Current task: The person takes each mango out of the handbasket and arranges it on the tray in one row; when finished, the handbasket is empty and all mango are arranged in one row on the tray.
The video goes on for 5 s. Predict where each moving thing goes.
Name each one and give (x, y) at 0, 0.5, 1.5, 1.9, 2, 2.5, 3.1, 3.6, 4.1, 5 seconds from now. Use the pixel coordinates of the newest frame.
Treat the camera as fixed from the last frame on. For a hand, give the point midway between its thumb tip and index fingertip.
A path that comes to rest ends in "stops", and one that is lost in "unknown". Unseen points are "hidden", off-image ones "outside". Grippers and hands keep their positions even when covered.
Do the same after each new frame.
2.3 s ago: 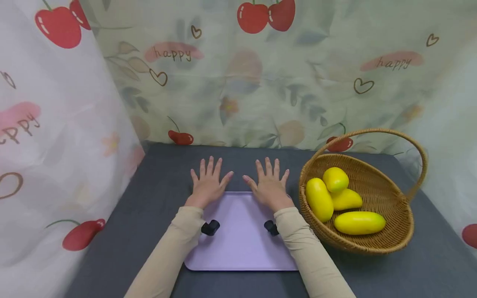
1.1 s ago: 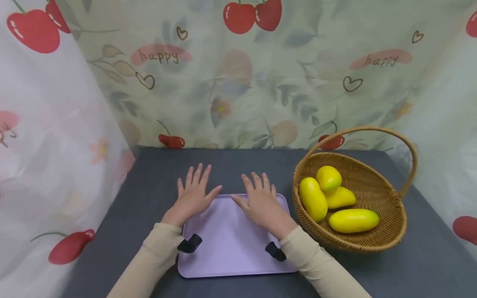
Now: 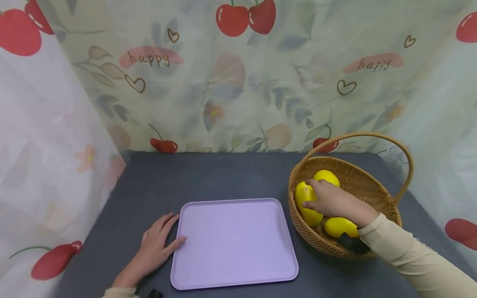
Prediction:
yellow mango: (307, 204) (308, 204) (309, 202) (311, 199) (314, 198) (318, 196) (236, 214) (203, 220) (193, 222) (191, 223)
right hand: (301, 192) (303, 192) (304, 192) (306, 187) (308, 187) (312, 184) (235, 200) (205, 207) (197, 208) (196, 210)

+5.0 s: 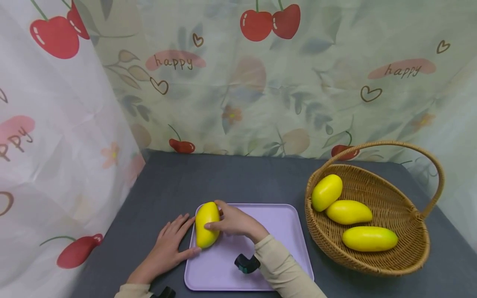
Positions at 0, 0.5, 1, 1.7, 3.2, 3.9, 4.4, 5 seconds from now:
yellow mango: (326, 192) (326, 192) (326, 192) (326, 191) (326, 191) (342, 186) (342, 201) (283, 216)
right hand: (212, 211) (214, 210) (246, 212) (330, 182) (327, 182) (340, 177) (340, 190) (279, 206)

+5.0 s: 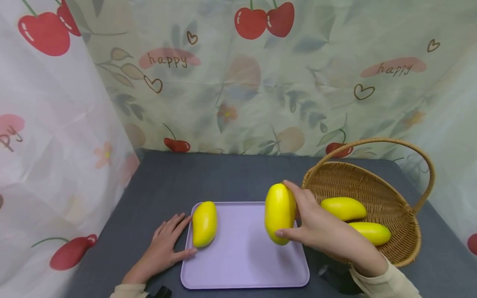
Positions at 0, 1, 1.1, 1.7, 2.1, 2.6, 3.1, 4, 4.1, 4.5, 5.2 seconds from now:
yellow mango: (280, 214) (233, 222) stops
right hand: (277, 204) (233, 212) (233, 211) (229, 211) (229, 211) (234, 207) (287, 211) (331, 202) (331, 202) (333, 204) (335, 200)

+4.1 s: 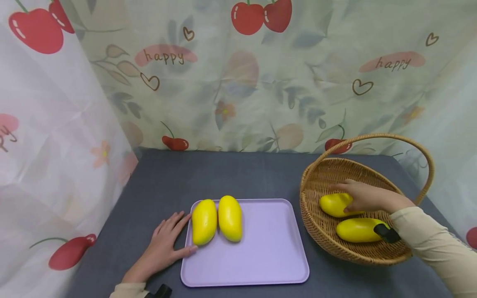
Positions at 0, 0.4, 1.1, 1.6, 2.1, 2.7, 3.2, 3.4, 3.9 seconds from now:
yellow mango: (341, 204) (340, 205) (342, 200) (350, 206) (322, 206) (266, 214) (260, 212) (257, 214) (255, 214)
right hand: (330, 199) (332, 201) (334, 196) (340, 201) (316, 197) (267, 203) (260, 202) (257, 206) (256, 206)

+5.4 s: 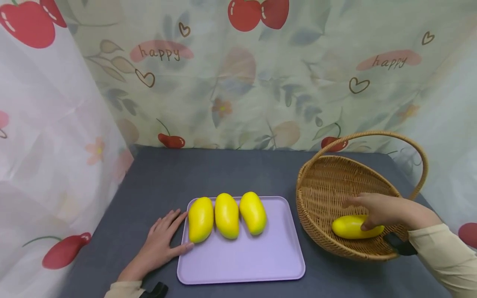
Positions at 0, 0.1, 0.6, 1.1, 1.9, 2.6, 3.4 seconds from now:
yellow mango: (358, 227) (358, 227) (351, 220) (349, 216) (338, 203) (276, 203) (276, 206)
right hand: (346, 216) (348, 219) (345, 217) (344, 214) (333, 200) (278, 202) (274, 201)

